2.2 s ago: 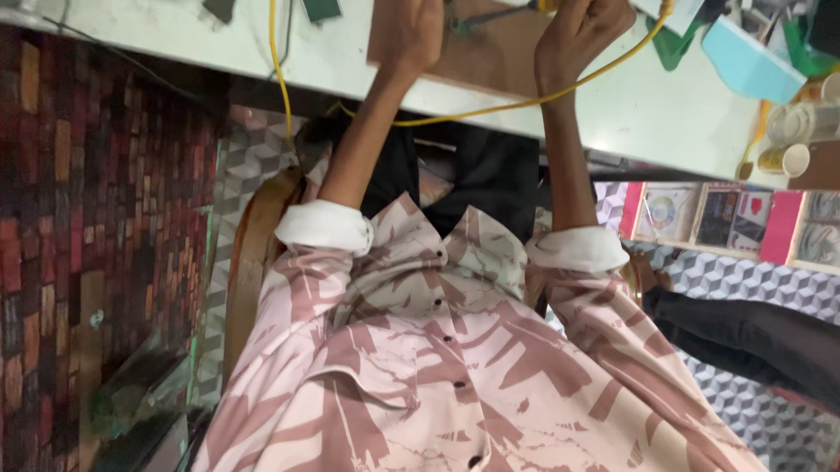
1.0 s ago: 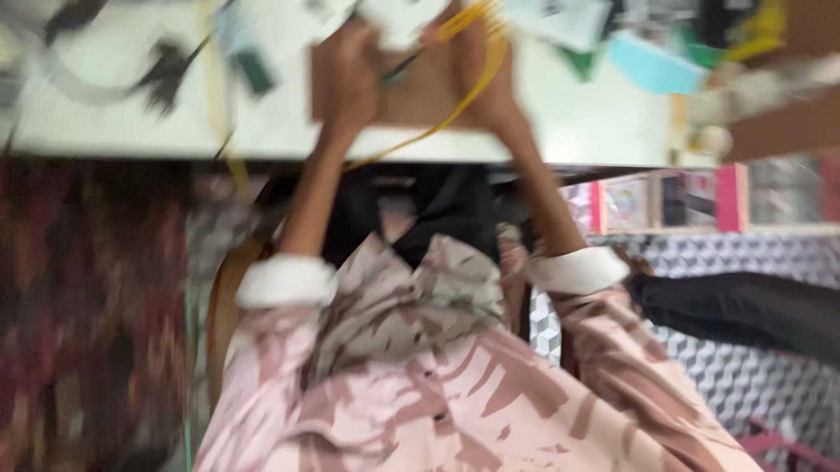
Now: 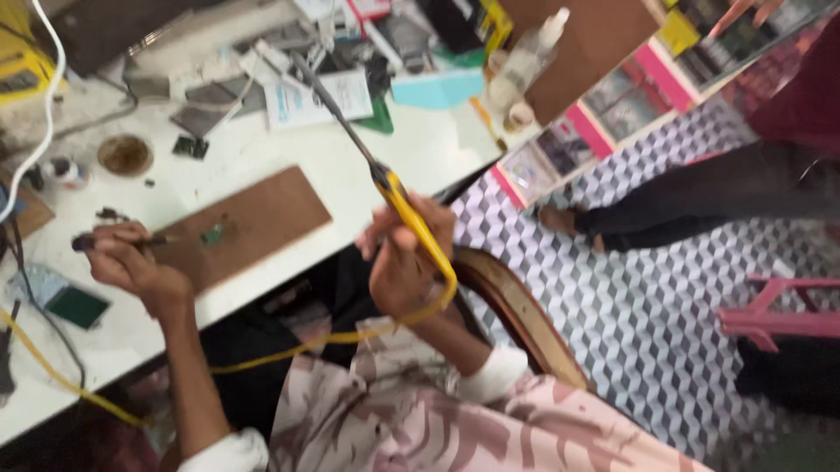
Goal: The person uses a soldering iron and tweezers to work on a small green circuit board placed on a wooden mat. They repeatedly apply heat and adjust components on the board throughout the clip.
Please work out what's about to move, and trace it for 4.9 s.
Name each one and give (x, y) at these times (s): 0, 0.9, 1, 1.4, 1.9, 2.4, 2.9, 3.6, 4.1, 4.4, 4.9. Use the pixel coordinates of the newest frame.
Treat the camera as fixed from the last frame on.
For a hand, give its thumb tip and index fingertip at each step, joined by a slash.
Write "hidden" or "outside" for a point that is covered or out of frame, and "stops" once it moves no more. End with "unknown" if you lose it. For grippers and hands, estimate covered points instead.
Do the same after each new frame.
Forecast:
yellow soldering iron: (398, 199) (257, 193) (246, 188) (249, 193) (249, 190) (218, 158) (221, 149) (216, 139) (202, 154) (272, 129) (299, 149)
thin black screwdriver: (115, 241) (125, 242) (123, 237) (140, 233) (132, 234) (131, 240) (124, 236) (148, 230) (152, 235) (156, 230) (182, 224)
left hand: (97, 235)/(129, 241) (105, 235)/(139, 241) (109, 235)/(144, 238) (130, 226)/(163, 231) (109, 231)/(148, 229) (114, 234)/(153, 233) (116, 241)/(138, 235) (125, 227)/(163, 223) (133, 233)/(172, 227) (121, 231)/(161, 223) (151, 215)/(185, 216)
right hand: (408, 238)/(414, 198) (251, 202)/(239, 176) (247, 206)/(235, 178) (248, 205)/(236, 179) (248, 202)/(237, 177) (215, 168)/(205, 148) (224, 169)/(212, 142) (220, 149)/(213, 135) (209, 160)/(195, 150) (280, 125)/(270, 121) (318, 121)/(308, 141)

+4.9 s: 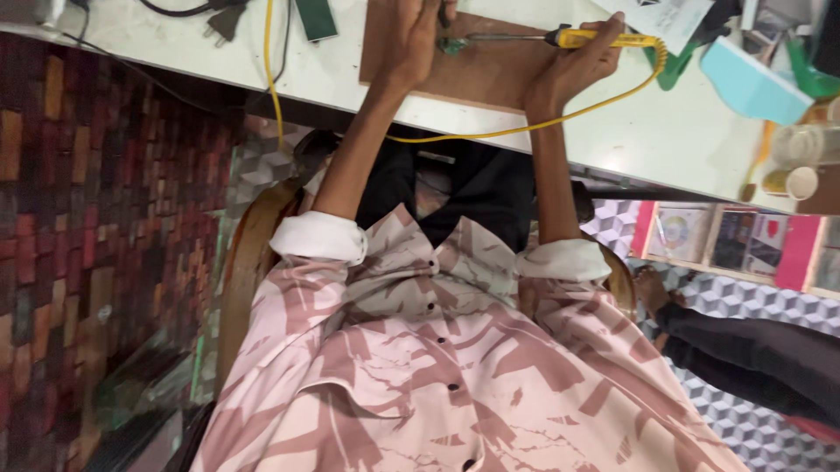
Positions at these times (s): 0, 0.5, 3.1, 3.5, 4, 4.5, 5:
yellow soldering iron: (575, 38) (571, 32) (496, 32) (531, 14) (537, 6) (525, 18) (526, 14)
thin black screwdriver: (444, 16) hidden hidden (387, 6) outside (461, 0) (454, 11)
left hand: outside/(449, 12) (438, 9)/(441, 26) unknown
right hand: (624, 24)/(588, 38) (619, 21)/(592, 45) (523, 37)/(520, 36) (511, 12)/(526, 14) (519, 20)/outside (506, 12)/(517, 3) (504, 15)/outside

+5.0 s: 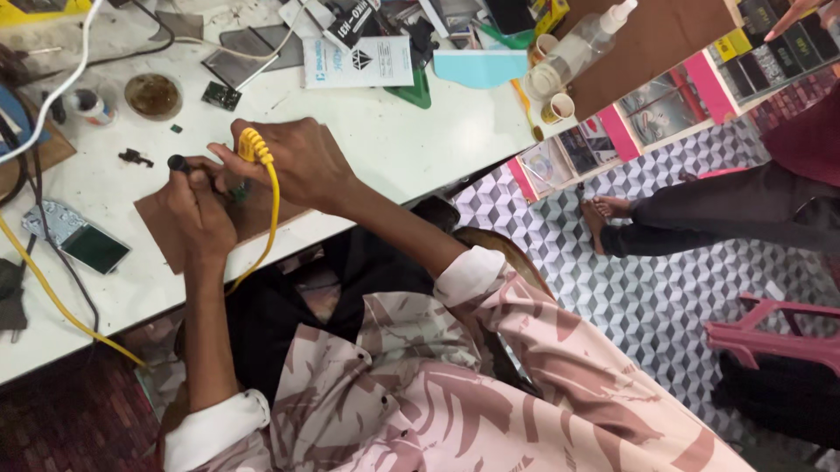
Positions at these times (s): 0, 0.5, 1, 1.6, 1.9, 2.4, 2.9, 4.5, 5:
yellow soldering iron: (249, 146) (247, 157) (251, 160) (270, 131) (278, 115) (214, 125) (312, 100) hidden (342, 117)
thin black screwdriver: (197, 172) (209, 181) (206, 185) (199, 193) (138, 203) (147, 195) (177, 183) (215, 192) (181, 187)
left hand: (198, 168)/(218, 171) (209, 176)/(225, 178) (197, 171)/(219, 182) (196, 184)/(218, 186) (150, 198)/(168, 183) (135, 194)/(148, 177) (153, 183)/(177, 177) (191, 194)/(211, 192) (169, 189)/(190, 179)
right hand: (233, 156)/(223, 146) (219, 182)/(232, 170) (228, 188)/(247, 163) (266, 134)/(266, 122) (276, 124)/(272, 111) (216, 131)/(205, 116) (280, 113)/(281, 120) unknown

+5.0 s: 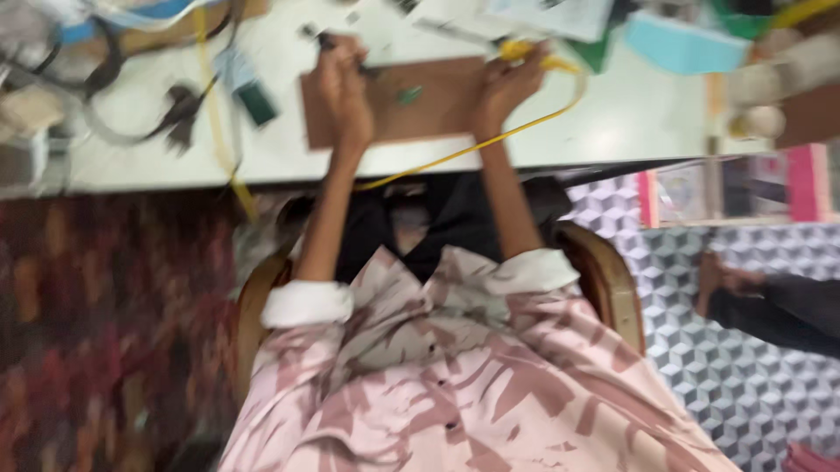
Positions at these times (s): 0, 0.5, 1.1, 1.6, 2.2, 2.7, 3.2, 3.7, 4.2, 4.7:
yellow soldering iron: (514, 50) (502, 60) (508, 58) (501, 59) (504, 55) (507, 56) (503, 58) (507, 59) (518, 77) (520, 73)
thin black screwdriver: (346, 56) (354, 55) (340, 53) (335, 58) (339, 68) (339, 70) (328, 78) (336, 65) (357, 76) (398, 84)
left hand: (338, 53)/(356, 53) (335, 37)/(359, 50) (315, 43)/(337, 49) (311, 51)/(334, 57) (314, 57)/(337, 66) (315, 54)/(337, 63) (305, 62)/(330, 73) (318, 52)/(344, 66) (342, 51)/(357, 69) (384, 63)/(395, 73)
right hand: (522, 49)/(530, 40) (537, 52)/(513, 60) (531, 48)/(507, 60) (534, 50)/(510, 63) (537, 49)/(513, 62) (537, 48)/(513, 52) (538, 52)/(514, 56) (535, 58)/(513, 57) (554, 72)/(529, 73) (557, 61)/(530, 68)

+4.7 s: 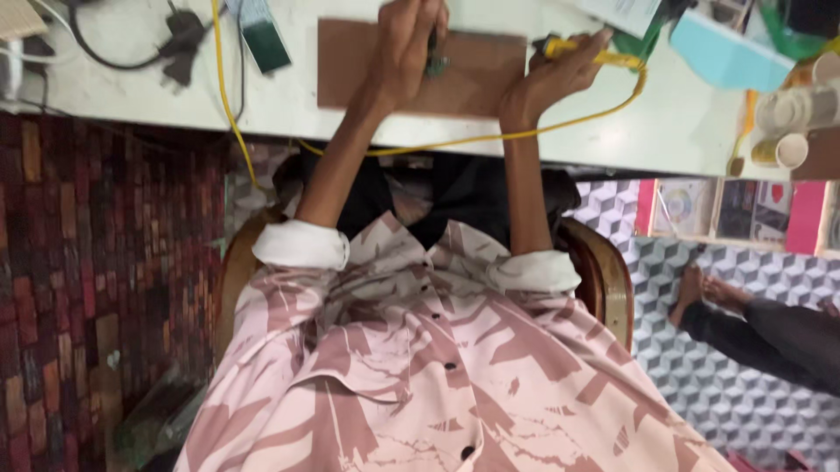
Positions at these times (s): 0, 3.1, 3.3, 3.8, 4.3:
yellow soldering iron: (559, 49) (536, 44) (532, 49) (517, 48) (500, 47)
right hand: (602, 39)/(571, 46) (578, 29)/(559, 47) (577, 31)/(558, 47) unknown

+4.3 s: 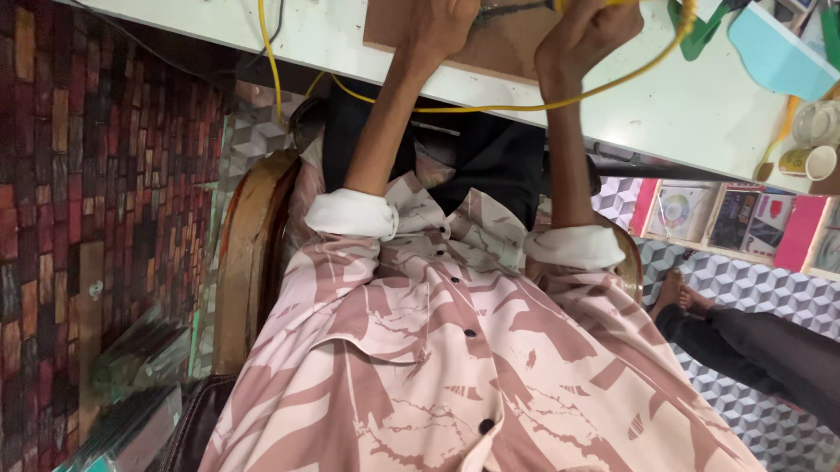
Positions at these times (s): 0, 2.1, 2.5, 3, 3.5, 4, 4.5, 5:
yellow soldering iron: (562, 4) (591, 15) outside outside outside outside outside outside
right hand: outside/(593, 12) (650, 4)/(611, 13) outside outside outside outside outside outside

